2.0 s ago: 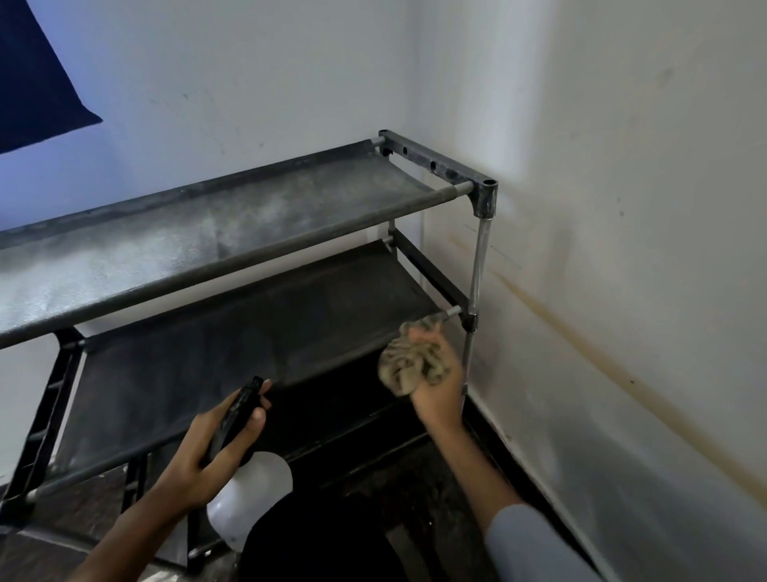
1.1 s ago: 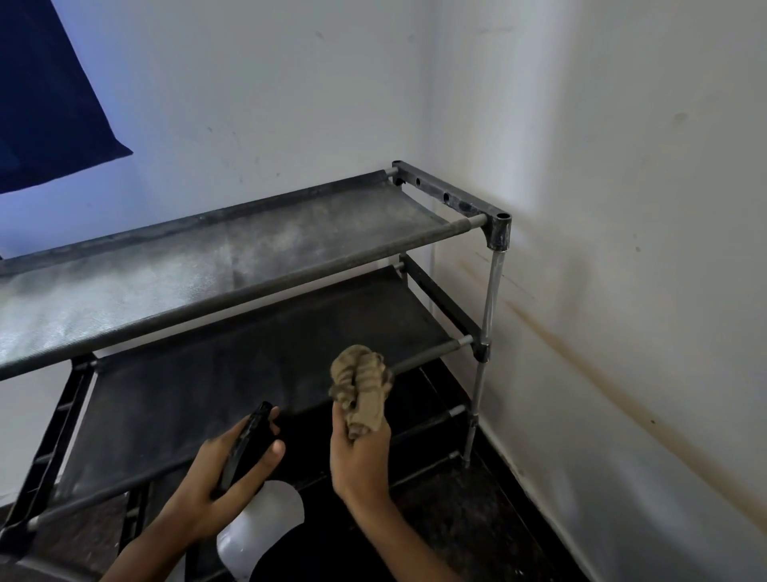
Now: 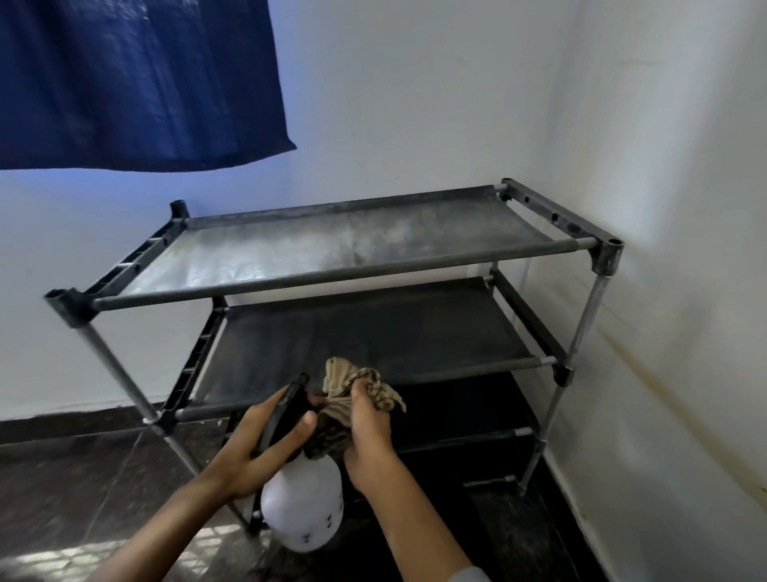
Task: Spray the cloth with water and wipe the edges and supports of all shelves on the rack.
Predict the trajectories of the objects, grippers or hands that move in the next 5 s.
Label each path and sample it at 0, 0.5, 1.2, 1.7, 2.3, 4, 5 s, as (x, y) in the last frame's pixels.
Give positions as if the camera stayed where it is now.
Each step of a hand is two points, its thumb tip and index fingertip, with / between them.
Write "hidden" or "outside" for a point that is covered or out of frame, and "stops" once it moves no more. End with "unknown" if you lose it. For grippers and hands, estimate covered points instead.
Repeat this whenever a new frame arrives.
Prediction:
white spray bottle with black trigger: (300, 482) outside outside outside outside (197, 553) (210, 547)
beige striped cloth: (348, 400) (249, 479) (249, 466) (255, 462) (280, 455) (257, 475) (338, 468)
left hand: (320, 410)/(334, 404) (221, 559)/(222, 511) (210, 578)/outside (213, 576)/outside (144, 513)/(139, 507) (221, 490)/(226, 477) (226, 485)/(229, 489)
right hand: (347, 382)/(335, 395) (238, 451)/(213, 474) (276, 426)/(235, 441) (281, 423)/(243, 434) (275, 407)/(253, 439) (269, 477)/(240, 471) (352, 472)/(320, 460)

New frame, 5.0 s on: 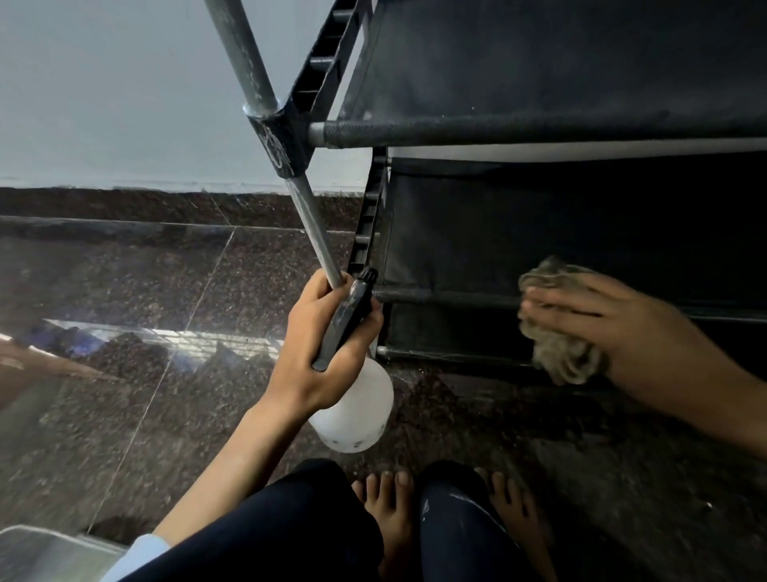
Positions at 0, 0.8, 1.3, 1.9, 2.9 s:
white spray bottle with black trigger: (352, 394) (357, 389) (355, 387) (346, 391) (459, 417)
beige striped cloth: (561, 322) (499, 312) (494, 311) (451, 309) (591, 325)
left hand: (377, 309)/(374, 316) (375, 305)/(373, 313) (372, 305)/(371, 304) (369, 312)/(369, 317) (490, 344)/(472, 312)
right hand: (594, 335)/(522, 303) (511, 318)/(470, 290) (500, 312)/(464, 295) (452, 317)/(427, 304) (586, 331)/(558, 315)

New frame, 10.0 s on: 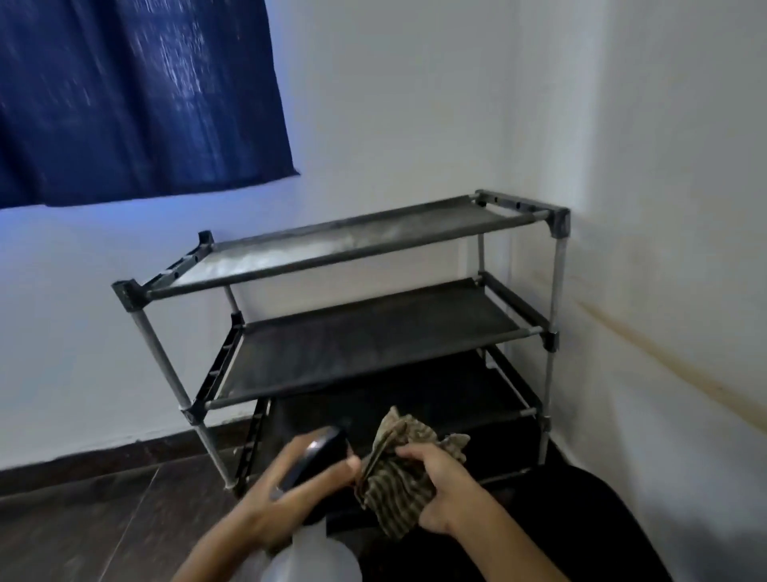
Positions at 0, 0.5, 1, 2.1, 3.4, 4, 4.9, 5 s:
white spray bottle with black trigger: (312, 542) outside outside (270, 580) (261, 565) (266, 566) (268, 567) (273, 577)
beige striped cloth: (399, 470) (383, 500) (380, 500) (311, 503) (362, 523) (390, 514) (426, 504) (425, 506)
left hand: (352, 461)/(349, 448) (359, 556)/(365, 508) (371, 554)/(361, 569) (282, 528)/(272, 530) (274, 495)/(273, 505) (275, 494)/(271, 504) (275, 495)/(276, 507) (275, 504)/(270, 517)
right hand: (389, 451)/(372, 466) (404, 450)/(367, 487) (406, 451)/(371, 473) (301, 519)/(311, 492) (380, 520)/(358, 522) (398, 506)/(384, 509) (431, 509)/(418, 509) (428, 507)/(416, 498)

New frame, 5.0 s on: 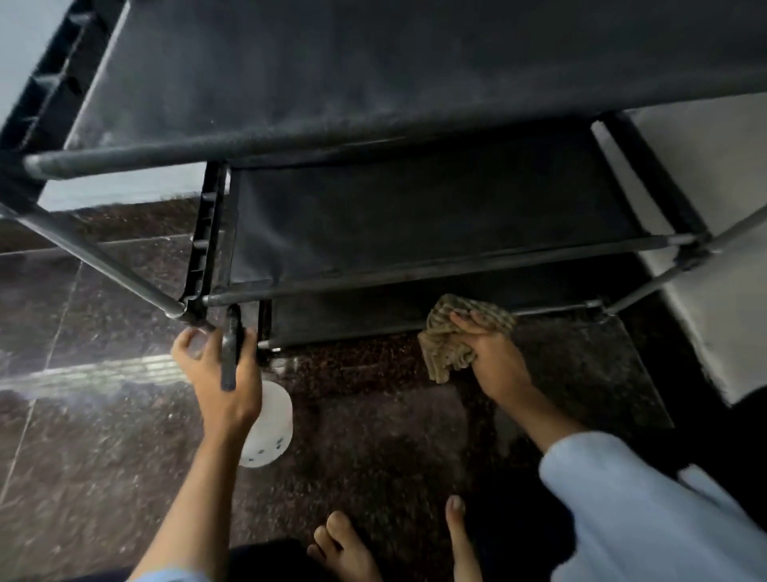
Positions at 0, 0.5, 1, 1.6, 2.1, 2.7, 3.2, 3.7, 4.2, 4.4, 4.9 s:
white spray bottle with black trigger: (264, 414) (379, 401) (418, 377) (372, 393) (375, 392) (375, 391) (381, 389) (461, 450) (511, 498) (510, 494) (488, 504)
beige striped cloth: (457, 332) (536, 320) (412, 313) (434, 310) (434, 309) (475, 303) (482, 306) (519, 318) (556, 317) (549, 319) (541, 326)
left hand: (256, 330)/(250, 343) (367, 335)/(332, 323) (412, 337)/(397, 328) (428, 471)/(397, 460) (434, 479)/(405, 459) (462, 531)/(408, 455) (464, 496)/(412, 433) (496, 389)/(471, 363) (572, 417)/(533, 422) (567, 415)/(525, 409) (555, 417)/(512, 430)
right hand: (463, 337)/(444, 321) (553, 322)/(561, 321) (408, 319)/(407, 312) (439, 319)/(440, 314) (434, 317)/(441, 310) (476, 318)/(480, 312) (469, 316)/(478, 311) (558, 306)/(503, 302) (607, 305)/(536, 300) (600, 306)/(531, 301) (587, 313)/(526, 307)

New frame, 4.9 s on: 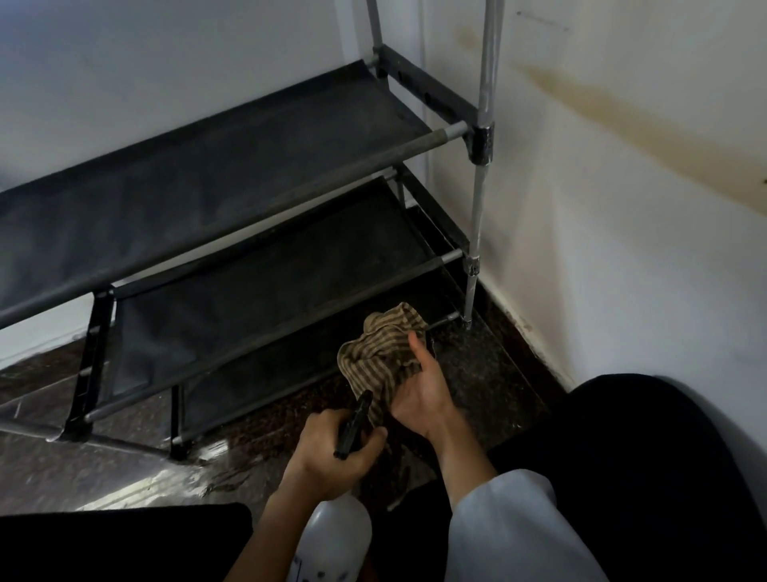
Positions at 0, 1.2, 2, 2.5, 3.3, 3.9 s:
white spray bottle with black trigger: (332, 522) (372, 401) (373, 392) (373, 398) stops
beige striped cloth: (380, 354) (449, 325) (431, 313) (424, 314) (417, 320) (379, 340)
left hand: (384, 429)/(353, 451) (373, 366)/(364, 358) (366, 369)/(365, 358) (367, 375)/(366, 361) (368, 371)/(367, 362) (369, 372)/(369, 370)
right hand: (406, 333)/(370, 341) (406, 323)/(461, 333) (414, 331)/(421, 326) (411, 336)/(422, 323) (428, 331)/(434, 326) (385, 362)/(387, 353)

